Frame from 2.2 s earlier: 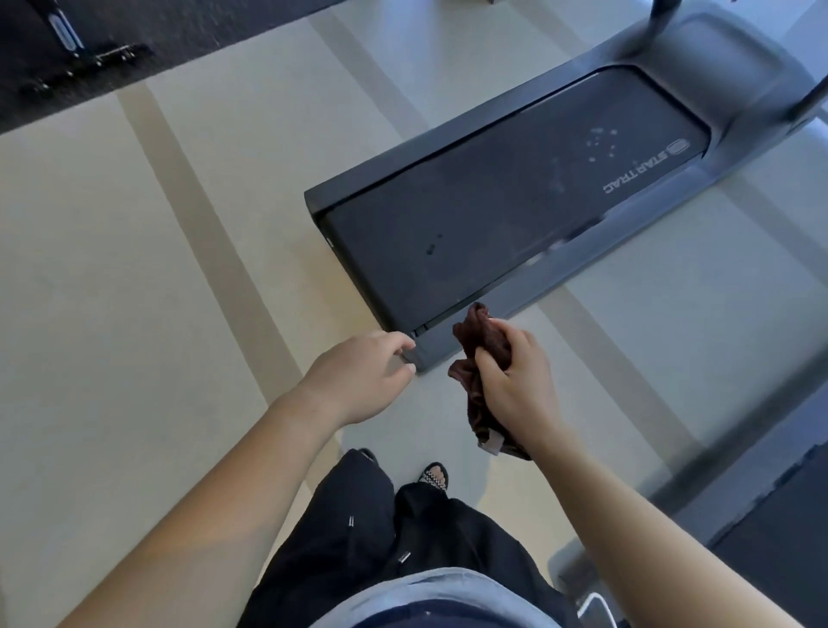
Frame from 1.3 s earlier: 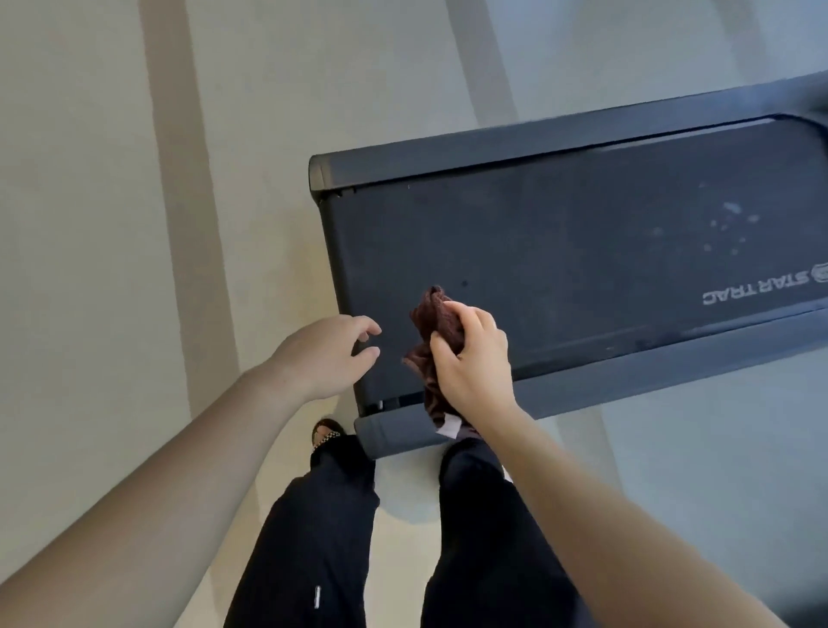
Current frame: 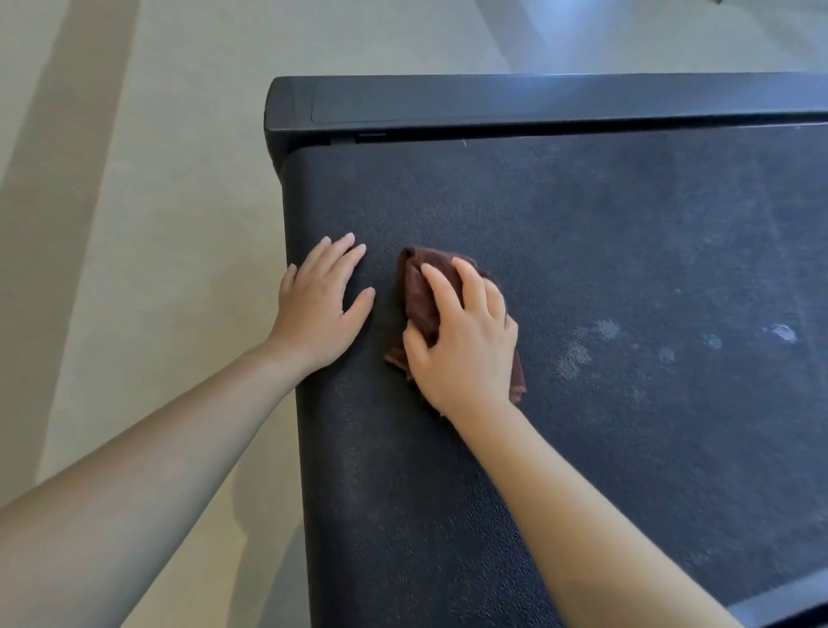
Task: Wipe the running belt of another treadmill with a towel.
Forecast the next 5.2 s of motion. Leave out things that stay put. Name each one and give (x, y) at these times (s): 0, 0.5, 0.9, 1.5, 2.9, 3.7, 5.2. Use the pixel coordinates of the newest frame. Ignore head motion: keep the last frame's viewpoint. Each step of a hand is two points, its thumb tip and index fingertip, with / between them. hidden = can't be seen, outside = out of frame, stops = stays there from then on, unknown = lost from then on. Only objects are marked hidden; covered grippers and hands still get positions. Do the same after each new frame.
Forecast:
brown towel: (449, 326) (426, 239) (419, 174) (393, 243) (373, 310) (383, 371) (482, 506)
left hand: (368, 284)/(360, 241) (354, 202)/(338, 168) (350, 196)/(338, 162) (319, 279)/(304, 241) (304, 406)/(298, 348) (320, 416)/(292, 387) (389, 560)/(391, 474)
right hand: (412, 322)/(427, 269) (392, 220)/(406, 180) (392, 156)/(405, 120) (357, 225)/(368, 181) (332, 295)/(342, 245) (356, 362)/(362, 305) (457, 489)/(474, 423)

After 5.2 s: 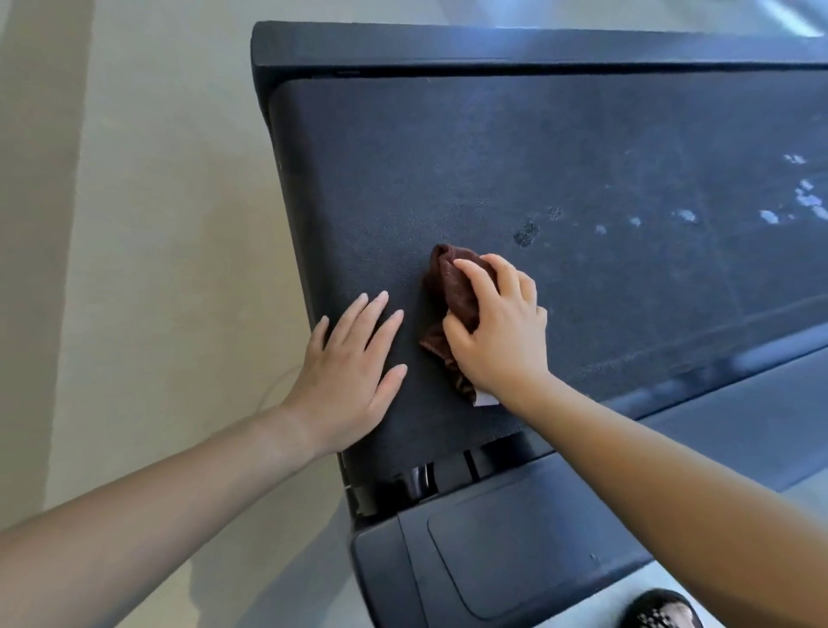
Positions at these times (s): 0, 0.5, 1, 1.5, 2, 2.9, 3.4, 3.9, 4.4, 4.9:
brown towel: (468, 324) (517, 260) (518, 217) (539, 242) (488, 148) (553, 210) (562, 230) (625, 330) (635, 328) (645, 262)
left hand: (401, 364)/(396, 309) (480, 283)/(467, 235) (485, 271)/(472, 228) (467, 225)/(458, 196) (444, 156)/(420, 122) (445, 157)/(418, 127) (474, 229)/(453, 195) (534, 349)/(508, 310) (536, 343)/(510, 305) (579, 303)/(569, 271)
right hand: (448, 311)/(458, 263) (502, 244)/(509, 205) (497, 211)/(494, 176) (513, 236)/(513, 196) (468, 133)/(474, 102) (539, 204)/(540, 168) (545, 226)/(543, 187) (606, 340)/(577, 292) (625, 335)/(601, 285) (641, 255)/(628, 216)

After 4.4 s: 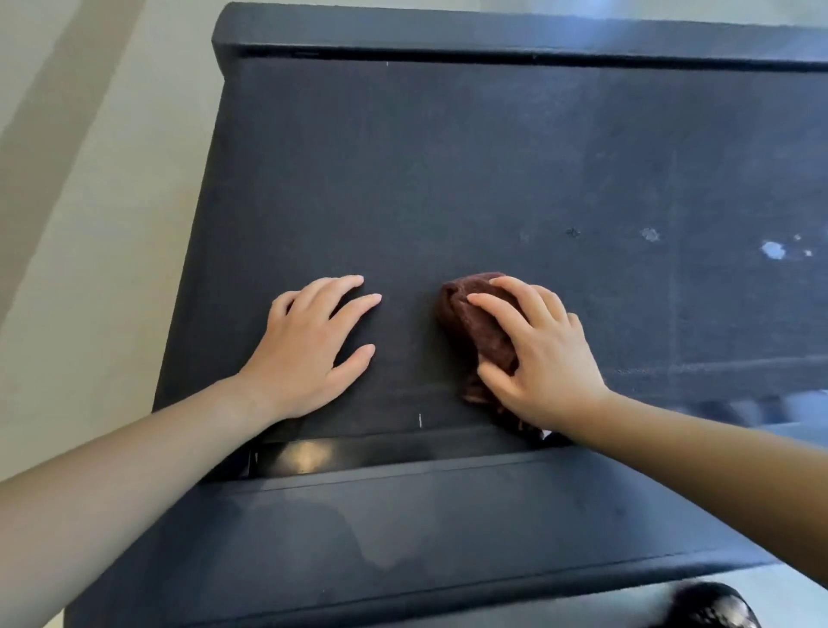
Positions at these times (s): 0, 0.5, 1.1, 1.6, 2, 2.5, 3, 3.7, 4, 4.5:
brown towel: (498, 350) (556, 280) (577, 257) (551, 208) (488, 104) (518, 136) (517, 88) (585, 164) (642, 215) (664, 271)
left hand: (370, 346)/(373, 303) (450, 312)/(460, 277) (499, 249)/(480, 205) (481, 174)/(464, 137) (459, 139)/(434, 106) (456, 139)/(431, 108) (458, 140)/(432, 110) (529, 207)/(506, 171) (552, 225)/(516, 191) (553, 226)/(516, 193)
right hand: (480, 355)/(473, 295) (546, 269)/(549, 224) (542, 251)/(548, 202) (524, 191)/(527, 155) (468, 85)/(479, 59) (496, 127)/(504, 94) (504, 70)/(515, 46) (571, 154)/(574, 121) (622, 210)/(617, 174) (635, 265)/(642, 222)

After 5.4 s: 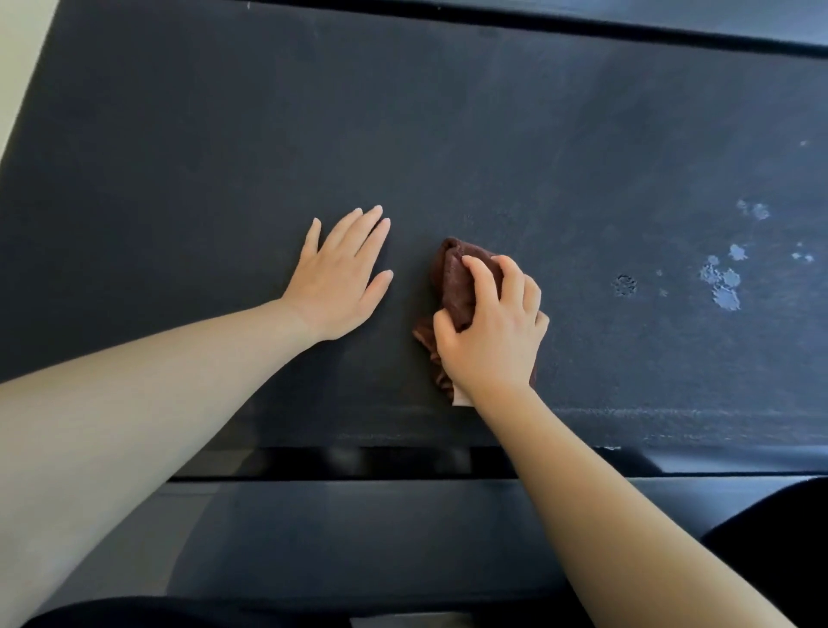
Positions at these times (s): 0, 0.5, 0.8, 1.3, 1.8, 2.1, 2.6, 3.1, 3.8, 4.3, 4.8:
brown towel: (466, 321) (510, 224) (513, 153) (496, 63) (481, 65) (532, 152) (525, 300) (596, 231) (624, 290) (633, 311) (602, 213)
left hand: (386, 267)/(381, 214) (432, 207)/(427, 161) (438, 144)/(436, 104) (440, 139)/(435, 101) (439, 141)/(434, 103) (435, 143)/(430, 107) (441, 146)/(431, 111) (490, 190)/(467, 154) (530, 244)/(500, 201) (531, 242)/(500, 197) (527, 188)/(517, 147)
right hand: (443, 304)/(469, 259) (487, 204)/(512, 166) (493, 130)/(514, 95) (478, 40)/(496, 6) (465, 50)/(473, 11) (515, 144)/(527, 101) (496, 296)/(523, 247) (580, 215)/(593, 175) (597, 286)/(617, 239) (606, 298)/(619, 253) (582, 194)/(596, 155)

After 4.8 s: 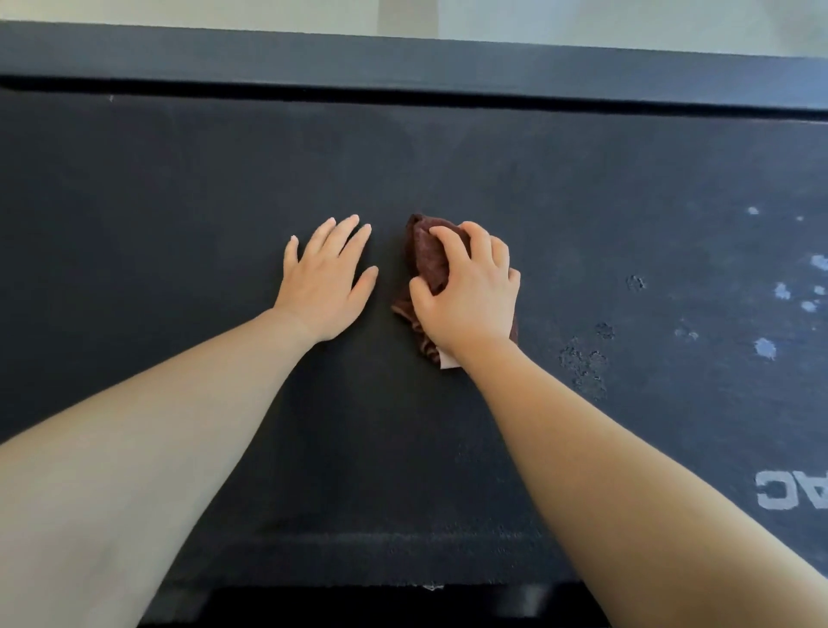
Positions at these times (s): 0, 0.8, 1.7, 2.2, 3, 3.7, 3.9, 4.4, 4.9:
brown towel: (446, 291) (422, 161) (499, 246) (488, 359) (602, 512) (590, 438) (596, 373) (588, 318) (544, 204)
left hand: (369, 265)/(362, 223) (377, 215)/(358, 176) (377, 215)/(357, 180) (393, 255)/(388, 219) (464, 395)/(457, 338) (490, 411)/(481, 350) (494, 413)/(484, 348) (505, 310)/(516, 266) (476, 191)/(452, 142)
right hand: (417, 273)/(436, 230) (396, 143)/(409, 107) (481, 229)/(498, 189) (459, 353)/(472, 296) (580, 525)/(561, 446) (572, 426)/(569, 363) (579, 359)/(585, 307) (570, 301)/(578, 254) (528, 182)/(538, 144)

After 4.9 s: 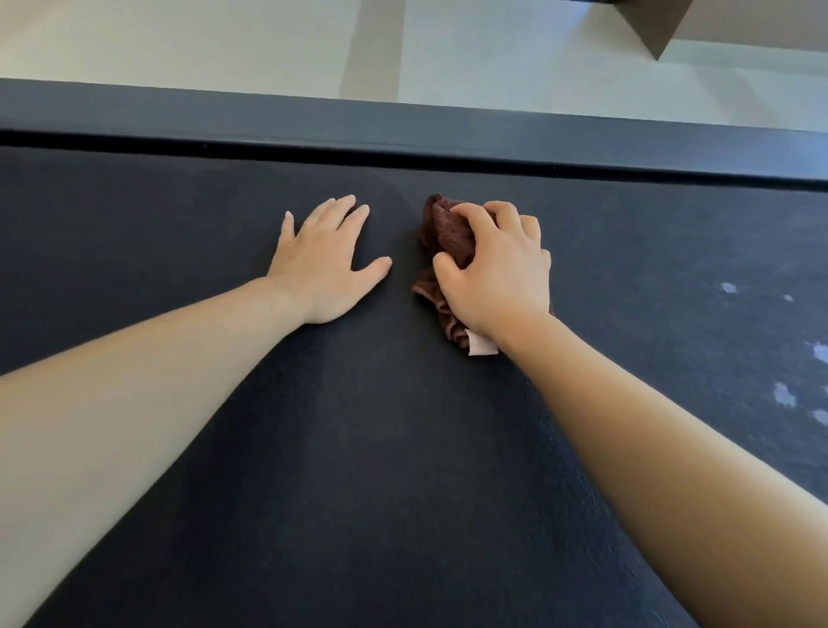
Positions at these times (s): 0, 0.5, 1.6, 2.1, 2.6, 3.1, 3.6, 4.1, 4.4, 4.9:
brown towel: (466, 274) (427, 194) (595, 486) (575, 436) (616, 542) (630, 538) (590, 335) (535, 238) (518, 210) (622, 349)
left hand: (384, 258)/(360, 202) (387, 253)/(364, 197) (471, 457)/(453, 375) (480, 479)/(455, 391) (478, 568)/(469, 467) (507, 496)/(512, 414) (503, 284)/(489, 241) (503, 284)/(485, 232) (497, 283)/(480, 232) (492, 290)/(475, 243)
right hand: (441, 248)/(455, 204) (403, 173)/(413, 139) (570, 476)/(574, 391) (548, 420)/(566, 354) (591, 523)/(589, 431) (600, 510)/(608, 430) (569, 308)/(583, 260) (513, 218)/(520, 180) (503, 194)/(510, 158) (608, 335)/(624, 281)

